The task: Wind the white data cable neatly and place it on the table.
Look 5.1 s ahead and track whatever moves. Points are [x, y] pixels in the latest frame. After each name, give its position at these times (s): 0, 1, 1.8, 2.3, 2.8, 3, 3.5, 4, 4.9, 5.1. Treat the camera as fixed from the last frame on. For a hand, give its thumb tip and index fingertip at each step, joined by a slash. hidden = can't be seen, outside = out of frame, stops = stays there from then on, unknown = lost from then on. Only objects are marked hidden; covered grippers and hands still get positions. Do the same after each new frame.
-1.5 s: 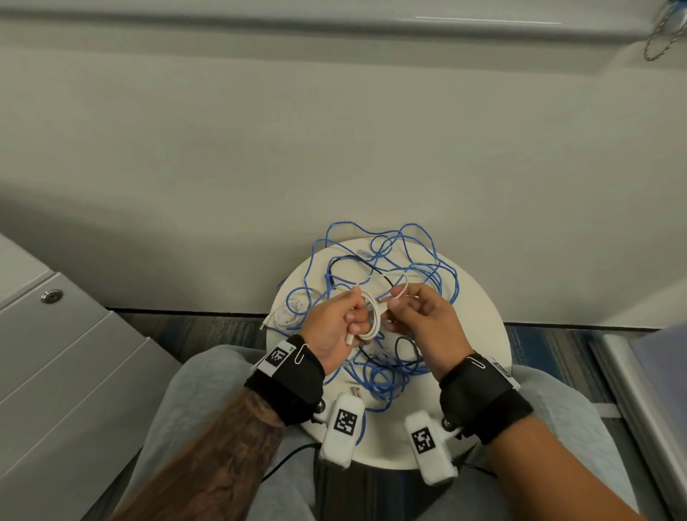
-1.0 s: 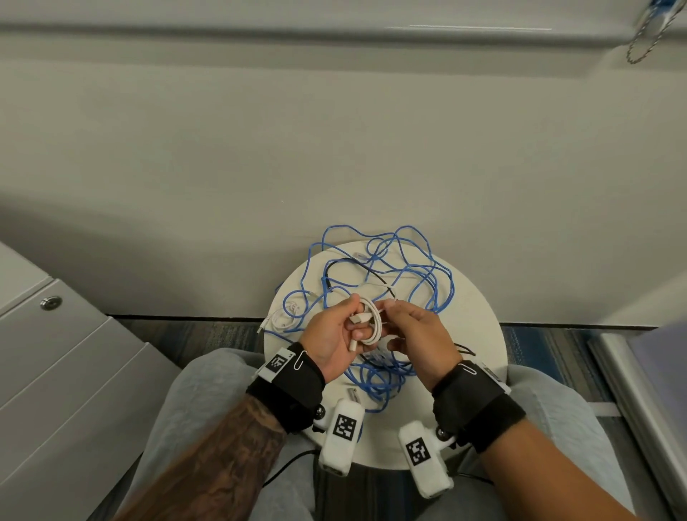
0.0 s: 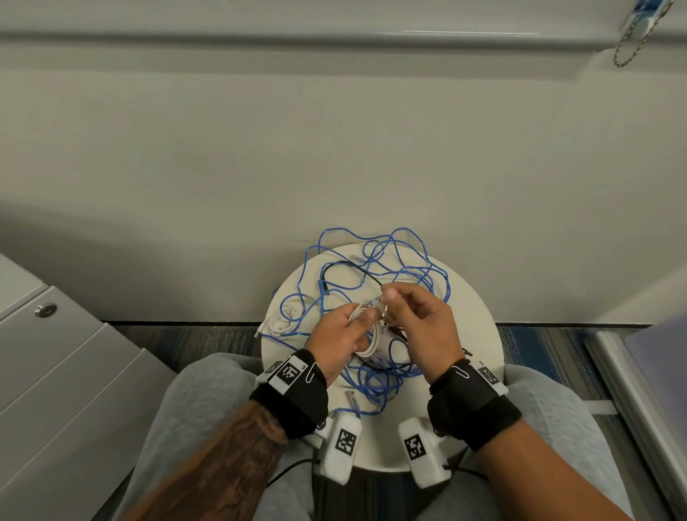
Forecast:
left hand: [372, 309]/[377, 318] [351, 301]/[369, 306] [360, 306]/[376, 303] [368, 311]/[381, 307] [374, 318]/[377, 312] [376, 324]/[377, 314] [373, 328]/[378, 318] [374, 330]/[368, 320] [371, 318]/[375, 306] [366, 317]/[369, 310]
right hand: [388, 294]/[383, 290] [408, 300]/[406, 288] [357, 328]/[364, 293] [376, 298]/[387, 313] [376, 306]/[379, 313] [376, 315]/[379, 317] [376, 316]/[380, 318] [374, 325]/[373, 320] [380, 312]/[382, 313] [378, 316]/[380, 318]

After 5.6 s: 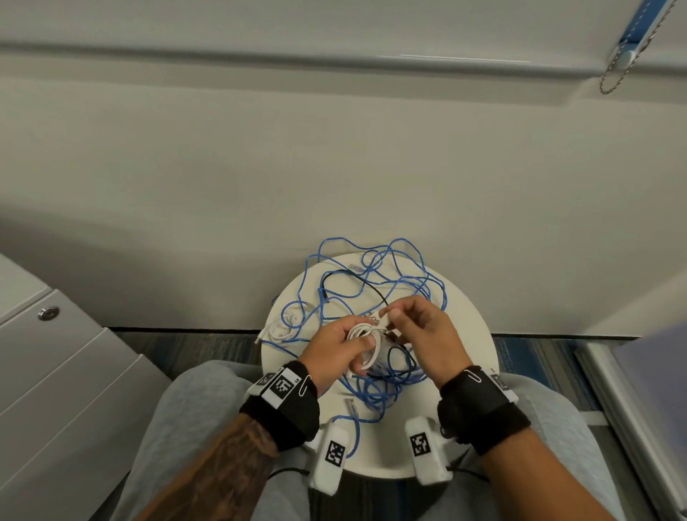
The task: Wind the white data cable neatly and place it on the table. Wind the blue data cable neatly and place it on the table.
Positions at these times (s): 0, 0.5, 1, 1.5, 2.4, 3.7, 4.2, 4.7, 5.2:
white data cable: [366, 342] [381, 350] [370, 337] [376, 340] [364, 329] [265, 280] [297, 298] [301, 304] [306, 312]
blue data cable: [392, 275] [392, 275] [392, 275] [392, 275] [392, 275] [372, 275] [381, 270] [399, 270] [411, 209]
left hand: [373, 336]/[377, 327] [378, 341]/[388, 336] [365, 322]/[376, 316] [367, 330]/[378, 313] [354, 317]/[360, 315] [260, 272]/[264, 271] [296, 293]/[291, 293] [357, 242]/[364, 234] [382, 187]/[375, 192]
right hand: [393, 312]/[387, 314] [420, 296]/[413, 301] [383, 318]/[373, 316] [377, 326]/[366, 338] [375, 327]/[363, 325] [320, 311]/[336, 319] [399, 274]/[402, 296] [426, 269]/[428, 295] [431, 239]/[436, 220]

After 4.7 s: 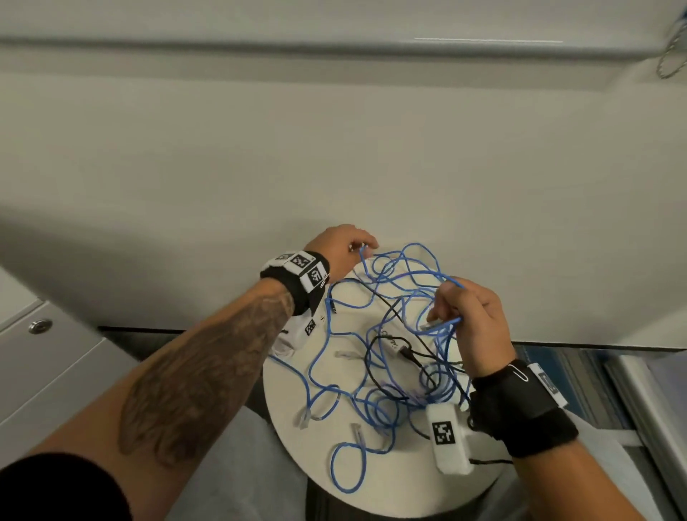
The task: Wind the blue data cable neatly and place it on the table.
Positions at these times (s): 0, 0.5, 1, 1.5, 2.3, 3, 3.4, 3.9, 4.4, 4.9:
blue data cable: [413, 281] [429, 216] [449, 197] [506, 148] [449, 182] [470, 175] [481, 232] [407, 275] [405, 223] [415, 234]
left hand: [367, 250]/[375, 241] [395, 192]/[387, 197] [408, 116]/[402, 76] [425, 264]/[394, 253] [421, 234]/[416, 245] [387, 186]/[386, 213] [344, 219]/[354, 229] [399, 247]/[393, 267] [344, 256]/[374, 252] [369, 273]/[380, 288]
right hand: [446, 288]/[447, 317] [452, 252]/[457, 230] [420, 211]/[408, 234] [522, 120]/[514, 148] [447, 189]/[459, 211] [476, 180]/[500, 218] [526, 234]/[553, 265] [466, 299]/[491, 206] [437, 240]/[458, 245] [494, 216]/[491, 218]

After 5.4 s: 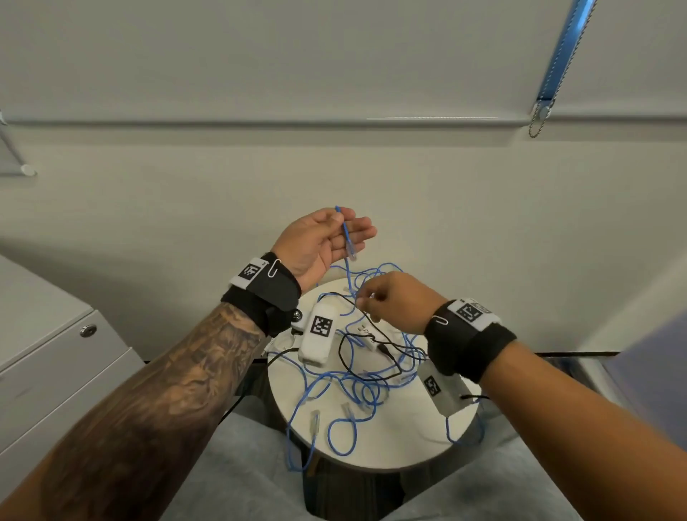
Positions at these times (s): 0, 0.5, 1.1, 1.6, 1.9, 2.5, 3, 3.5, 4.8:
blue data cable: [348, 247] [363, 259] [339, 246] [361, 267] [360, 265] [331, 259] [369, 272] [339, 251] [331, 251]
left hand: [341, 218]/[353, 218] [357, 255]/[371, 267] [334, 232]/[344, 225] [357, 263]/[376, 268] [359, 264]/[377, 266] [327, 247]/[337, 239] [367, 272]/[386, 277] [330, 235]/[343, 230] [321, 233]/[337, 234]
right hand: [358, 297]/[358, 306] [379, 246]/[373, 246] [352, 284]/[352, 299] [378, 246]/[376, 252] [376, 243]/[369, 247] [347, 300]/[359, 318] [382, 255]/[387, 248] [358, 303]/[349, 310] [344, 291]/[363, 312]

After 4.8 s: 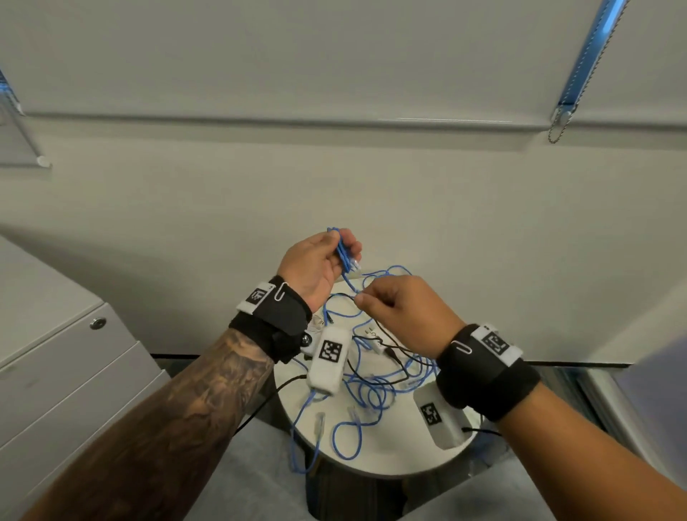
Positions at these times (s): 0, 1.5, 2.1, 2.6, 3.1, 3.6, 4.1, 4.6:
blue data cable: [343, 254] [361, 272] [369, 263] [332, 258] [370, 308] [361, 306] [349, 309] [360, 316]
left hand: [334, 235]/[350, 236] [362, 264]/[374, 272] [357, 244]/[383, 247] [323, 239]/[339, 241] [385, 283]/[388, 310] [364, 283]/[360, 298] [343, 280]/[344, 302] [351, 291]/[353, 310]
right hand: [356, 294]/[374, 316] [373, 284]/[370, 290] [391, 265]/[378, 265] [354, 307]/[373, 327] [403, 264]/[402, 266] [402, 264]/[397, 269] [364, 311]/[361, 332] [375, 312]/[379, 330]

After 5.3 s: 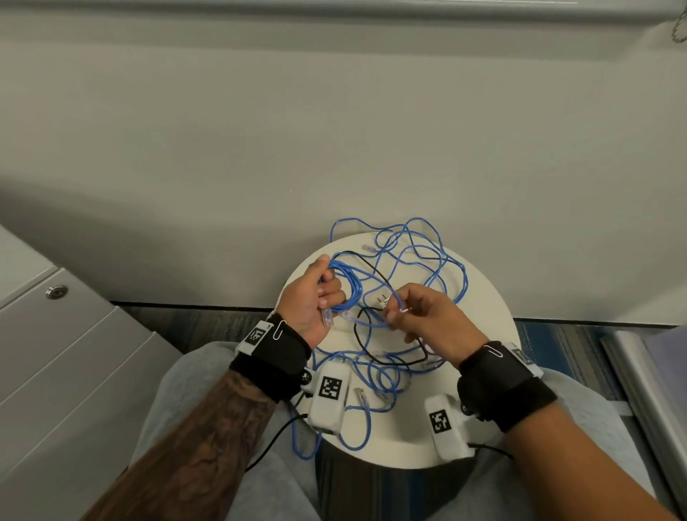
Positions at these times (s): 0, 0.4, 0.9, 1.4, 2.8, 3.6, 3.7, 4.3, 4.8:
blue data cable: [343, 286] [366, 304] [373, 304] [398, 322] [363, 307] [378, 318] [382, 318] [375, 320] [388, 330]
left hand: [324, 258]/[323, 275] [351, 273]/[350, 294] [360, 282]/[365, 301] [393, 298]/[398, 317] [359, 286]/[370, 288] [375, 298]/[387, 296] [378, 300]/[391, 297] [381, 303]/[385, 300] [384, 298]/[403, 301]
right hand: [391, 315]/[390, 314] [419, 282]/[413, 280] [372, 303]/[385, 280] [406, 287]/[398, 294] [451, 270]/[463, 258] [381, 291]/[380, 287] [392, 280]/[393, 295] [391, 292]/[383, 297] [433, 258]/[430, 268]

